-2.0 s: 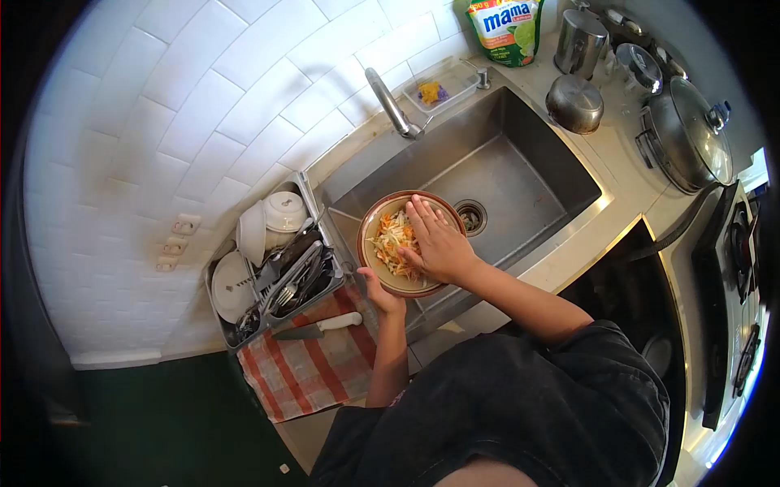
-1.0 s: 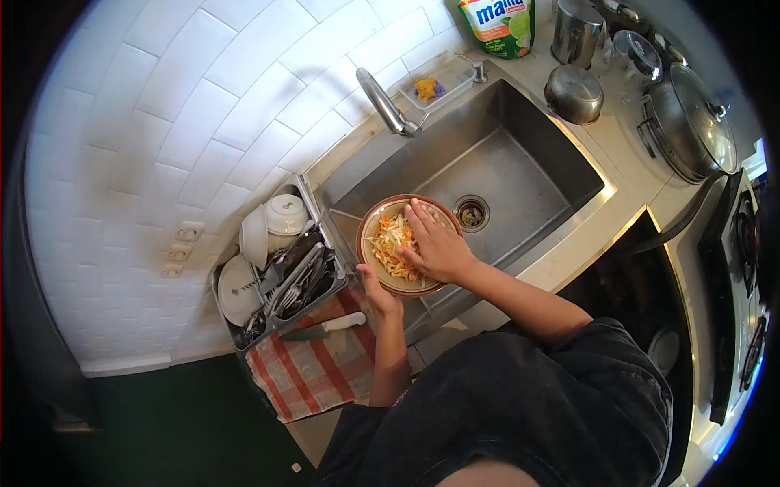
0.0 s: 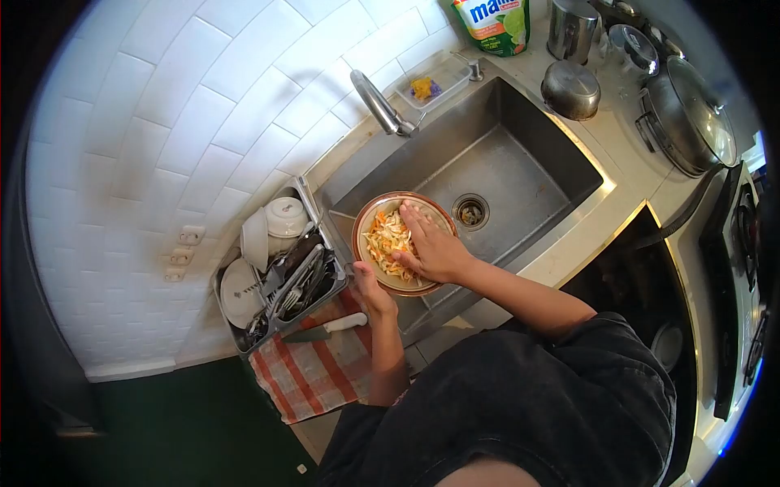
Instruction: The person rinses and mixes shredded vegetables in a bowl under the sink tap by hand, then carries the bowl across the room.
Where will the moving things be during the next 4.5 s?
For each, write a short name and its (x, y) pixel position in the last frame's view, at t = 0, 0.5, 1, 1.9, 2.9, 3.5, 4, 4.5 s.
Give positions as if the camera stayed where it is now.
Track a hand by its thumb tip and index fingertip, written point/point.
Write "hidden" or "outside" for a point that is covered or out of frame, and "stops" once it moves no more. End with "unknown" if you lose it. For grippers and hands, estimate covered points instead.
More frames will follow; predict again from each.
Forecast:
brown-rimmed ceramic bowl: (405, 243) (404, 244) (403, 245) (402, 244) (399, 236) (416, 223) (418, 214) (397, 199)
shredded cabbage and carrots: (390, 243) (390, 243) (390, 244) (389, 242) (388, 237) (416, 224) (418, 214) (398, 198)
left hand: (350, 265)/(364, 245) (355, 259)/(367, 242) (354, 258)/(367, 241) (360, 251)/(366, 235) (344, 260)/(361, 241) (360, 248)/(383, 226) (363, 237)/(386, 215) (341, 227)/(365, 203)
right hand: (397, 255)/(409, 207) (398, 253)/(411, 208) (398, 252)/(410, 208) (396, 250)/(409, 209) (397, 250)/(402, 200) (400, 210)/(384, 198) (397, 182)/(390, 181) (413, 124)/(420, 120)

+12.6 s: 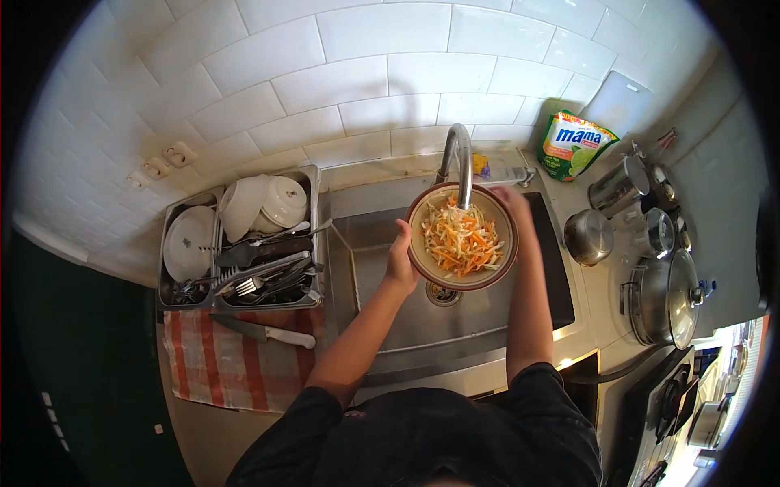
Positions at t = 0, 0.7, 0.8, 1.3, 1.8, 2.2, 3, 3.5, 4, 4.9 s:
brown-rimmed ceramic bowl: (462, 236) (455, 252) (452, 251) (442, 244) (448, 247) (454, 250) (451, 247) (447, 247) (442, 246) (434, 247)
shredded cabbage and carrots: (462, 239) (451, 258) (449, 254) (437, 246) (446, 259) (446, 251) (447, 249) (441, 250) (440, 247) (434, 247)
left hand: (397, 217)/(427, 211) (401, 234)/(427, 232) (398, 232)/(424, 231) (387, 229)/(413, 224) unknown

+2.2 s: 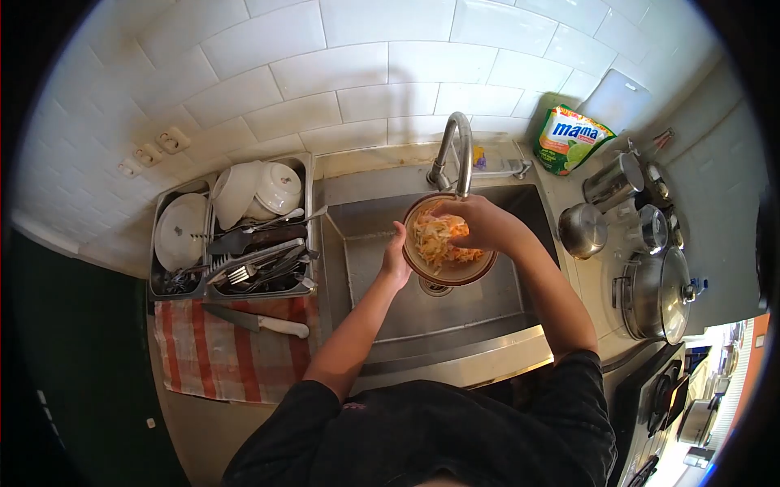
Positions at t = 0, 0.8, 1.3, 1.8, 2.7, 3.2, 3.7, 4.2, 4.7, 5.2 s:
brown-rimmed ceramic bowl: (450, 239) (447, 235) (444, 236) (438, 234) (430, 235) (424, 260) (403, 270) (390, 278) (385, 280) (380, 278)
shredded cabbage and carrots: (444, 239) (445, 236) (439, 238) (436, 236) (430, 235) (410, 259) (385, 269) (376, 275) (370, 277) (366, 275)
left hand: (394, 219)/(422, 219) (394, 215)/(422, 215) (388, 216)/(416, 213) (382, 219)/(408, 213) (368, 223)/(395, 215) (364, 257)/(390, 244) (343, 272)/(368, 255) (328, 281)/(354, 264) (325, 283)/(349, 268) (319, 285)/(344, 268)
right hand: (454, 241)/(439, 214) (459, 235)/(442, 215) (452, 232)/(442, 226) (456, 216)/(446, 212) (498, 199)/(491, 185) (428, 265)/(444, 229) (400, 281)/(418, 242) (395, 282)/(419, 246) (391, 282)/(413, 248) (389, 282)/(409, 246)

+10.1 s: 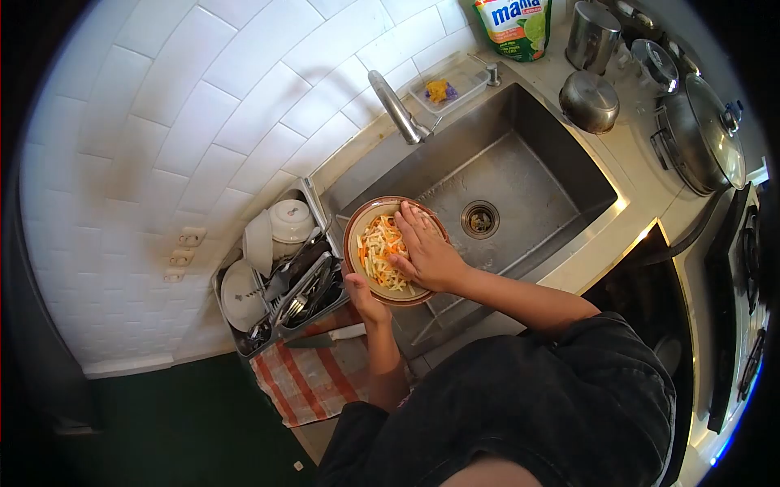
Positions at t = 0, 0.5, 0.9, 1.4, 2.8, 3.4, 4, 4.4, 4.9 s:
brown-rimmed ceramic bowl: (396, 251) (392, 251) (393, 252) (395, 252) hidden (394, 259) (366, 332) (381, 375) (337, 409)
shredded cabbage and carrots: (383, 252) (378, 254) (381, 253) (382, 254) hidden (388, 265) (369, 333) (384, 376) (341, 410)

